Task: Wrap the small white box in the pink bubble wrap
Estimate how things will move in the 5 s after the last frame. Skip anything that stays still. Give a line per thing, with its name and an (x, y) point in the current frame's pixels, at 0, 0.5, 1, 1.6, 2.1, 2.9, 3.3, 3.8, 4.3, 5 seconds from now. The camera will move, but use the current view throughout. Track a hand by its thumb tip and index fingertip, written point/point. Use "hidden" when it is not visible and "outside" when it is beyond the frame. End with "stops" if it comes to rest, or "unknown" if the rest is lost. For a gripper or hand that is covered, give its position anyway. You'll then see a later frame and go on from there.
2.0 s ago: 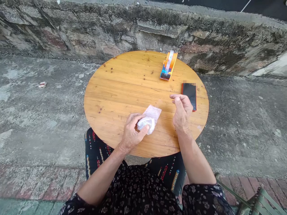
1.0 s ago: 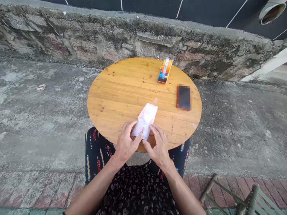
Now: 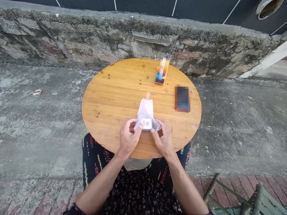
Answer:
left hand: (140, 125)/(138, 122) (132, 123)/(130, 118) (136, 127)/(136, 124) (136, 124)/(135, 114) (134, 123)/(130, 113) (136, 105)/(137, 107) (132, 105)/(132, 108) (131, 105)/(128, 110) (130, 105)/(129, 109) (131, 107)/(128, 113)
right hand: (152, 130)/(154, 119) (161, 129)/(162, 120) (159, 126)/(156, 120) (153, 117)/(153, 109) (157, 116)/(157, 106) (154, 117)/(154, 109) (156, 114)/(153, 109) (153, 108)/(151, 104) (159, 108)/(158, 104) (162, 107)/(161, 103)

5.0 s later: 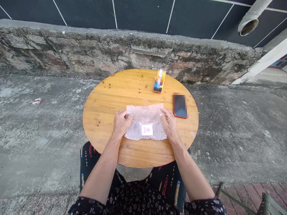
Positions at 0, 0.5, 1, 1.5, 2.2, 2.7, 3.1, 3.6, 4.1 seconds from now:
pink bubble wrap sheet: (145, 122) (146, 120) (146, 120) (146, 120) (143, 119) (145, 124) (146, 128) stops
left hand: (131, 115)/(128, 120) (131, 113)/(131, 117) (130, 115)/(132, 116) (130, 113)/(131, 115) (129, 113)/(130, 115) (129, 113)/(130, 114) (129, 113)/(130, 115) (130, 113)/(130, 114) (130, 113)/(127, 107)
right hand: (161, 114)/(159, 110) (161, 113)/(160, 108) (162, 113)/(160, 108) (163, 112)/(162, 106) (145, 125)/(143, 117) (144, 159)/(139, 152) (148, 176)/(143, 171) (152, 151)/(146, 143) (146, 162)/(142, 156)

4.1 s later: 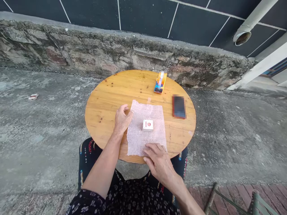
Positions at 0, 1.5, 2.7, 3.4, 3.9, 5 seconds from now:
small white box with red logo: (148, 125) (148, 125) (148, 125) (148, 125) (146, 119) (171, 124)
left hand: (132, 111)/(128, 106) (128, 136)/(129, 127) (129, 118)/(131, 113) (132, 114)/(133, 110) (136, 120)/(139, 117) (136, 120)/(139, 118)
right hand: (146, 158)/(143, 152) (158, 151)/(154, 147) (161, 116)/(159, 114) (158, 114)/(157, 110) (149, 124)/(147, 113) (145, 136)/(141, 129)

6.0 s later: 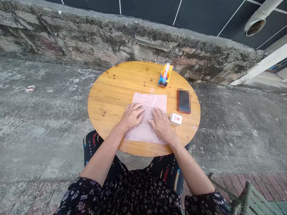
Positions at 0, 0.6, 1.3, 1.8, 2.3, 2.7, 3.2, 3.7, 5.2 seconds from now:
small white box with red logo: (176, 119) (176, 119) (176, 119) (176, 119) (176, 119) (176, 119) (176, 119) (176, 119) (147, 117)
left hand: (142, 116)/(145, 110) (142, 126)/(146, 123) (140, 128)/(144, 126) (139, 128)/(142, 126) (139, 128)/(142, 127) (138, 128)/(142, 128) (138, 129)/(141, 128) (137, 128)/(139, 127) (134, 126)/(137, 125)
right hand: (149, 120)/(151, 110) (148, 124)/(149, 114) (150, 124)/(149, 115) (149, 135)/(146, 127) (167, 137)/(164, 132) (146, 116)/(143, 113) (153, 122)/(151, 116) (179, 125)/(182, 112) (148, 122)/(146, 111)

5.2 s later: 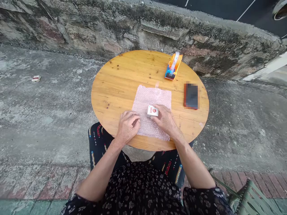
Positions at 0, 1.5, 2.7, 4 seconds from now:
pink bubble wrap sheet: (151, 112) (153, 107) (152, 111) (154, 105)
left hand: (138, 120)/(142, 120) (146, 126)/(149, 122) (145, 128)/(149, 129) (154, 109)/(153, 109)
right hand: (153, 117)/(151, 105) (159, 125)/(158, 126) (156, 115)/(153, 104) (167, 112)/(166, 106)

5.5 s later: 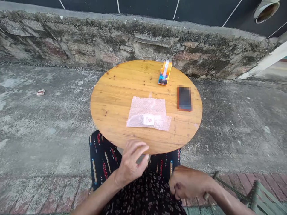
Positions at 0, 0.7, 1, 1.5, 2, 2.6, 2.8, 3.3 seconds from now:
left hand: (145, 154)/(150, 149) outside/(169, 205) (162, 207)/(168, 197) (163, 209)/(170, 199) (159, 186)/(165, 181) (143, 135)/(146, 124) (144, 125)/(147, 117) (148, 118)/(149, 120)

